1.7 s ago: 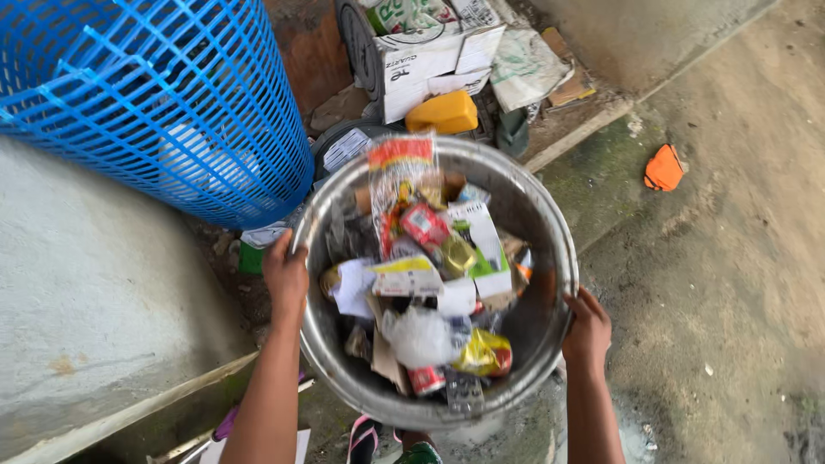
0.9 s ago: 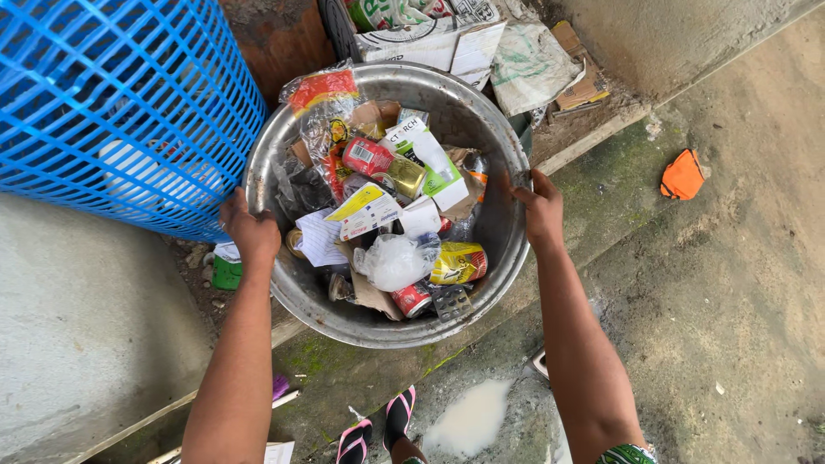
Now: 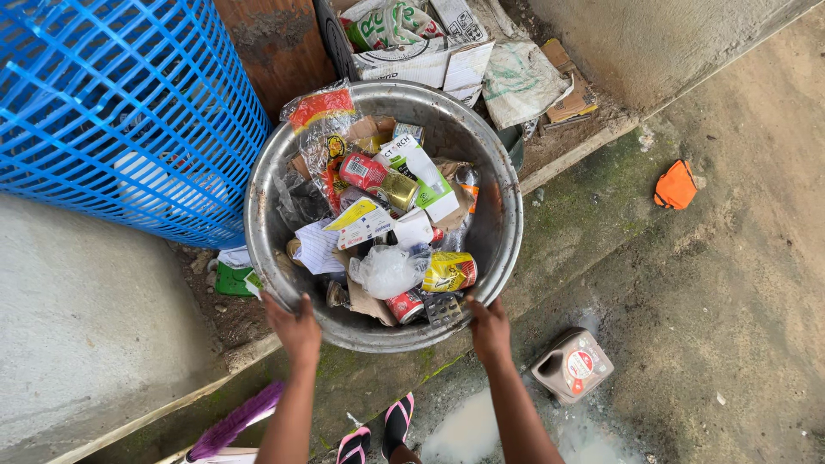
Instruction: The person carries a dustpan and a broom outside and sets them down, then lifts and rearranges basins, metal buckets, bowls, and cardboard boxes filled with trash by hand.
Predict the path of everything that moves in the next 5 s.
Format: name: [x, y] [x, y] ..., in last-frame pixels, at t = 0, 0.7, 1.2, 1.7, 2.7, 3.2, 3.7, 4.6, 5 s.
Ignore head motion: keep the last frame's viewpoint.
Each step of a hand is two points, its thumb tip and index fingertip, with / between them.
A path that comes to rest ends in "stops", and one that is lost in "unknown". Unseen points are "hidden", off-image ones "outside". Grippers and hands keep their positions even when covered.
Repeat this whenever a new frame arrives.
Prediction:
wide metal basin of trash: [383, 217] [389, 211] [389, 219] [391, 241] [404, 31] outside outside [422, 22] [422, 22]
left hand: [308, 295]/[259, 293] [306, 287]/[267, 276] [325, 306]/[299, 299] [336, 334]/[330, 328] [339, 118]/[308, 99] [410, 81]/[383, 66] [403, 67]/[382, 67] [405, 126]/[391, 119] [385, 218]/[383, 203]
right hand: [471, 302]/[475, 292] [460, 304]/[465, 296] [458, 308]/[463, 300] [458, 331]/[464, 320] [477, 128]/[482, 110] [530, 64]/[529, 52] [484, 77]/[483, 72] [483, 122]/[488, 115] [428, 216]/[422, 200]

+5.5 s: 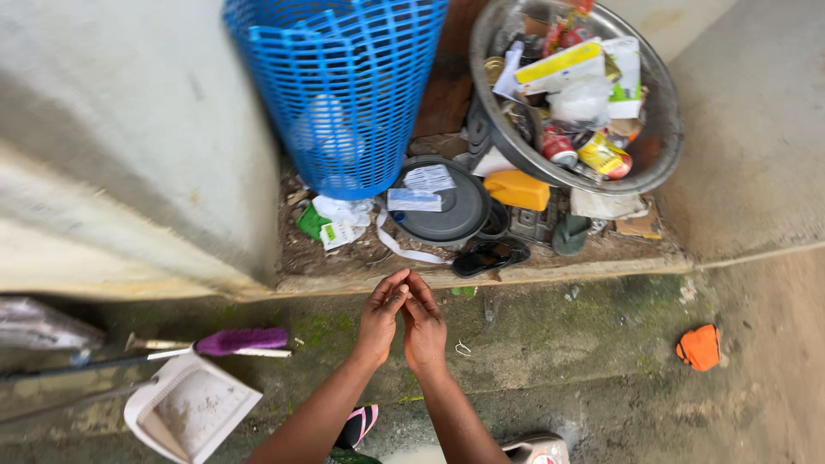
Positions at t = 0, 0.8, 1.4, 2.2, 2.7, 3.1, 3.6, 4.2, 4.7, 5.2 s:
left hand: [404, 288]/[407, 271] [85, 439]/[96, 414] outside outside outside outside outside outside outside outside
right hand: [412, 294]/[412, 273] [103, 438]/[108, 408] outside outside outside outside outside outside outside outside

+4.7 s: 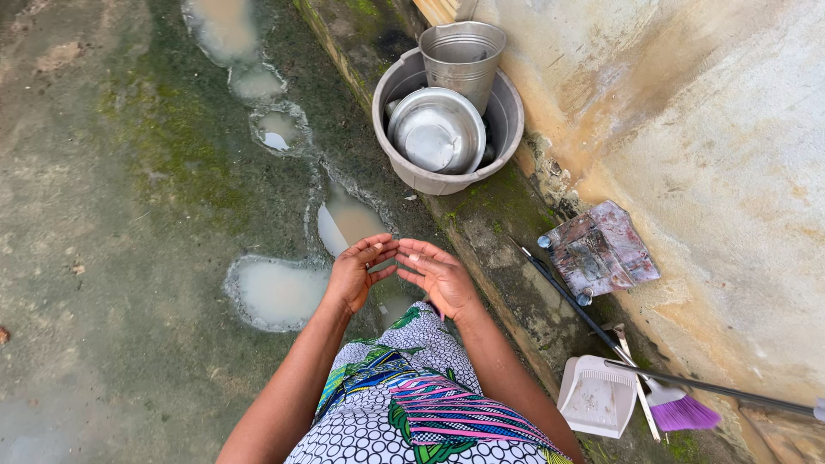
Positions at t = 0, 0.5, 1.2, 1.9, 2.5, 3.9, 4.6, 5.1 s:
grey plastic tub of bottles: [447, 122] [447, 122] [447, 122] [457, 167] [458, 179] [423, 126] [461, 261] [504, 399]
metal bucket: [462, 62] [462, 62] [462, 62] [461, 141] [458, 150] [478, 99] [545, 271] [588, 455]
small steel bowl: [436, 131] [436, 131] [436, 131] [450, 192] [455, 205] [405, 141] [436, 260] [478, 376]
left hand: [377, 246]/[388, 237] [393, 176]/[402, 173] [390, 176]/[382, 179] [391, 173]/[373, 179] [386, 182]/[374, 198] [365, 45]/[350, 55] [470, 165]/[452, 161] [557, 294]/[544, 281]
right hand: [417, 256]/[403, 243] [431, 175]/[421, 172] [509, 162]/[513, 158] [525, 186]/[531, 182] [533, 201]/[533, 192] [525, 190]/[522, 202] [514, 397]/[505, 399] outside

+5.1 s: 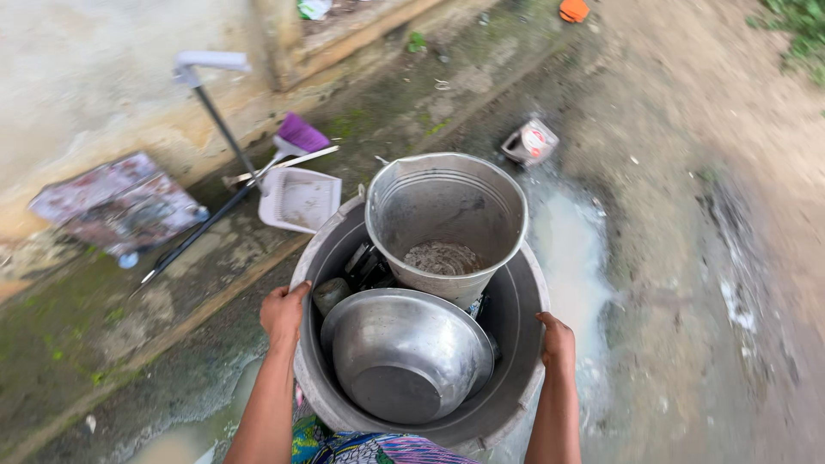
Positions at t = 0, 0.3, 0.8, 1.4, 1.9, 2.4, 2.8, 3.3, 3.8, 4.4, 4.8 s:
grey plastic tub of bottles: [420, 325] [464, 311] [484, 256] [511, 177] [545, 143] [541, 127] [536, 109] [525, 62] outside outside outside
metal bucket: [446, 228] [504, 221] [536, 173] [568, 99] [600, 67] [587, 51] [584, 30] outside outside outside outside
small steel bowl: [407, 356] [446, 339] [462, 281] [488, 205] [527, 169] [526, 153] [522, 135] [510, 90] outside outside outside
left hand: [306, 283]/[294, 291] [365, 252]/[349, 258] [396, 188]/[379, 195] [431, 111]/[415, 121] [471, 81]/[455, 95] [466, 73]/[449, 84] [462, 53]/[444, 65] [442, 14]/[429, 29] outside outside outside
right hand: [541, 310]/[536, 310] [579, 319]/[573, 319] [588, 281]/[583, 285] [607, 219]/[602, 219] [631, 184]/[630, 183] [625, 160]/[624, 159] [619, 143]/[618, 142] [606, 86]/[606, 85] outside outside outside

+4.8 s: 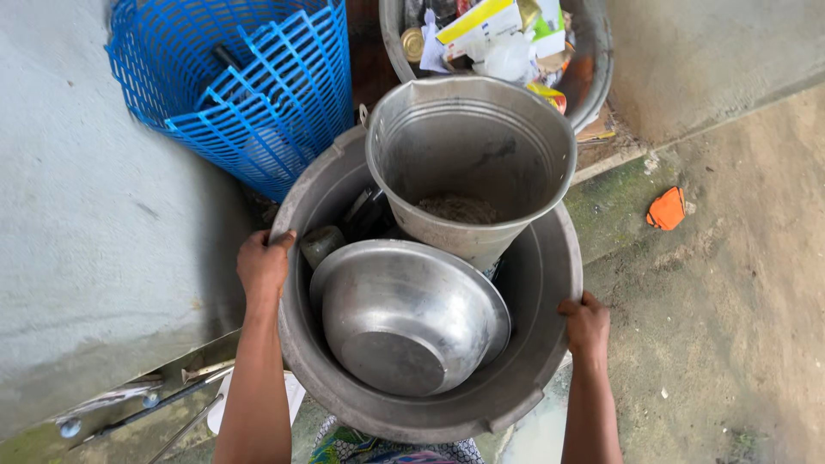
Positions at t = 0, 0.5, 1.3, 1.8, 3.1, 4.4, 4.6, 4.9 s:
grey plastic tub of bottles: [427, 281] [393, 363] [372, 400] [374, 401] [375, 379] stops
metal bucket: [470, 164] [431, 260] [403, 304] [392, 308] [386, 297] [449, 141] [445, 136] [461, 143]
small steel bowl: [409, 317] [380, 397] [361, 438] [362, 438] [366, 417] stops
left hand: [291, 231]/[280, 234] [263, 322]/[249, 323] [256, 364]/[242, 366] [264, 356]/[238, 370] [349, 377]/[339, 361] [358, 367]/[345, 368] stops
right hand: [564, 305]/[564, 297] [524, 379]/[525, 364] [498, 416]/[500, 405] [496, 412]/[504, 407] [403, 367]/[410, 360] [508, 165]/[515, 161] [504, 166]/[507, 161] [488, 198]/[530, 176]

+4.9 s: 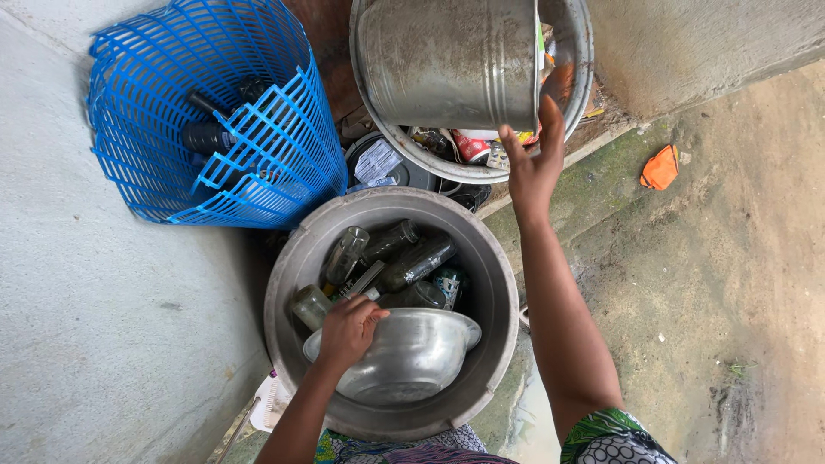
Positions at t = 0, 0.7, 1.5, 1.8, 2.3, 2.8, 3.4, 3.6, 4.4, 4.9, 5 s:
wide metal basin of trash: [474, 97] [474, 97] [474, 97] [474, 97] [474, 97] [478, 115] [491, 135] [495, 145] [378, 348] [366, 375] [368, 376]
metal bucket: [449, 62] [449, 62] [449, 62] [449, 62] [449, 62] [467, 136] [446, 130] [447, 182] [303, 391] [290, 424] [288, 429]
small steel bowl: [396, 354] [455, 278] [663, 102] [641, 69] [579, 82] [597, 119] [605, 127] [613, 169] [438, 325] [430, 352] [430, 355]
left hand: [387, 310]/[376, 315] [463, 318]/[446, 301] [434, 245]/[430, 232] [430, 246]/[428, 233] [415, 210]/[387, 190] [400, 187]/[387, 166] [377, 203]/[367, 175] [366, 243]/[358, 221] [271, 445]/[264, 424] outside/[224, 452] outside/[240, 462]
right hand: [501, 130]/[546, 99] [559, 271]/[547, 252] [689, 139]/[740, 96] [637, 96]/[692, 46] [662, 83]/[677, 61] [589, 169]/[583, 164] [625, 210]/[619, 200] [633, 252]/[633, 243] [511, 367]/[522, 360] [525, 333]/[514, 328] [518, 314]/[504, 310]

